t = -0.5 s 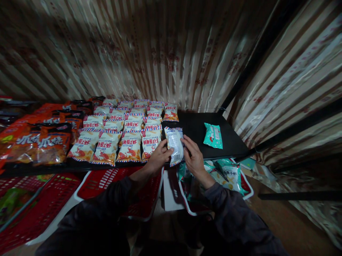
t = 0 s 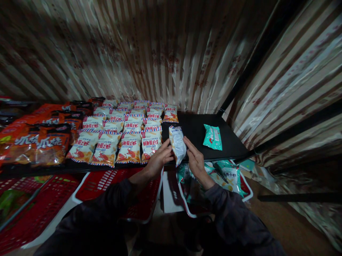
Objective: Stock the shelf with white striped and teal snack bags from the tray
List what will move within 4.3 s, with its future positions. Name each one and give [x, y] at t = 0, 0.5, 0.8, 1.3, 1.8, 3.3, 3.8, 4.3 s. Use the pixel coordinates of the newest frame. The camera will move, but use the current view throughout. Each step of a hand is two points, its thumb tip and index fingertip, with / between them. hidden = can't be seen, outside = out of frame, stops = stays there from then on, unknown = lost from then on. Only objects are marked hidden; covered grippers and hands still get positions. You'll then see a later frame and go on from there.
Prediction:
white striped shrimp snack bag: [177, 145] [180, 142] [182, 139] [184, 140] [182, 139] [179, 142] [180, 145] [177, 137]
left hand: [173, 146]/[172, 138] [174, 146]/[176, 137] [175, 147]/[179, 141] [178, 155]/[176, 143] [178, 151]/[176, 148] [175, 155]/[173, 151] [175, 158]/[173, 153] [176, 153]/[167, 144]
right hand: [186, 150]/[183, 139] [177, 153]/[182, 136] [183, 148]/[183, 138] [191, 141]/[185, 139] [190, 141]/[183, 140] [193, 135]/[187, 134] [187, 131]/[189, 131] [182, 123]/[185, 123]

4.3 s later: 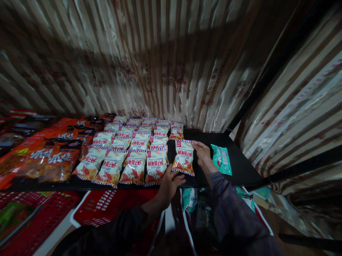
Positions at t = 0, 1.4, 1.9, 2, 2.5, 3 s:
white striped shrimp snack bag: [184, 157] [177, 142] stops
left hand: [183, 176]/[173, 163] [183, 154]/[177, 147] [182, 152]/[177, 146] [182, 152]/[177, 145] [180, 153]/[178, 146] [184, 156]/[182, 150]
right hand: [189, 143]/[192, 143] [181, 130]/[183, 130] [182, 130]/[181, 129] [181, 130]/[180, 130] [179, 133]/[180, 132] [185, 134]/[186, 132]

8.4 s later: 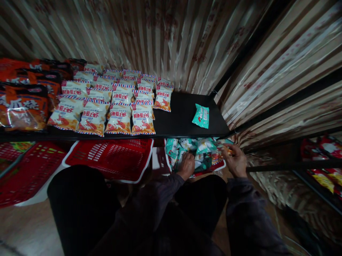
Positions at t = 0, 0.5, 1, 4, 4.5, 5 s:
whitish snack bag: [226, 150] [206, 154] [206, 153] [216, 154] stops
left hand: [193, 161]/[196, 160] [181, 168]/[185, 158] [177, 159]/[174, 148] unknown
right hand: [222, 149]/[222, 146] [202, 153]/[206, 147] [203, 153]/[207, 147] [192, 147]/[192, 142] stops

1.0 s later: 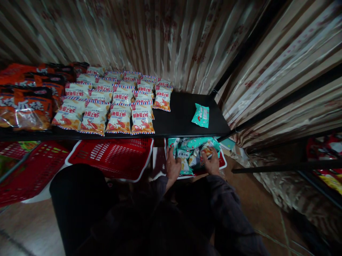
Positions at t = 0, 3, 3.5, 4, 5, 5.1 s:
whitish snack bag: [207, 152] [216, 153] stops
right hand: [204, 152]/[208, 147] [192, 146]/[192, 142] [192, 145]/[192, 141] [192, 145]/[192, 141] [195, 144]/[195, 141] [195, 145]/[195, 141]

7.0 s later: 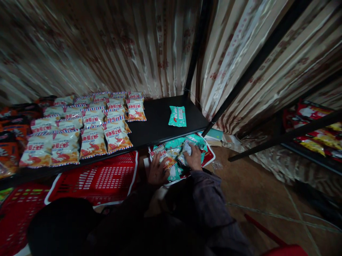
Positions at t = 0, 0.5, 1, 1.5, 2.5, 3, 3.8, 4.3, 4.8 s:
white striped shrimp snack bag: [165, 158] [164, 159] [164, 163] [163, 163] [163, 164] [162, 163] [152, 153] [148, 147] [149, 144]
whitish snack bag: [188, 151] [190, 152] [187, 154] [195, 151] stops
left hand: [167, 170]/[167, 158] [160, 168]/[161, 160] [159, 173]/[163, 163] [158, 174]/[162, 165] [158, 162]/[154, 158] [157, 161]/[151, 156] [145, 145]/[146, 145] [141, 139]/[141, 139] [150, 146]/[149, 139]
right hand: [184, 151]/[188, 145] [190, 149]/[194, 144] [182, 150]/[182, 144] [169, 154]/[168, 151] [163, 159]/[164, 153] [163, 157]/[161, 152] [157, 150]/[156, 143] [152, 140]/[152, 136] [152, 131]/[151, 131]

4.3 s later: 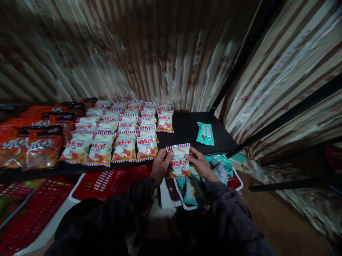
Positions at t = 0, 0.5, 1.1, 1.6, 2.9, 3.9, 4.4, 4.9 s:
white striped shrimp snack bag: [179, 161] [179, 157] [180, 157] [182, 153] [177, 144] stops
left hand: [175, 152]/[172, 151] [181, 160]/[177, 152] [182, 164]/[178, 154] [179, 159]/[175, 152] [173, 152]/[170, 145] [172, 151]/[168, 148] [170, 154]/[169, 141] [170, 155]/[171, 142]
right hand: [184, 155]/[181, 150] [185, 145]/[181, 144] [186, 141]/[185, 142] [193, 138]/[191, 139] [181, 156]/[181, 139] [181, 153]/[181, 139] [182, 154]/[182, 138] [190, 151]/[183, 139]

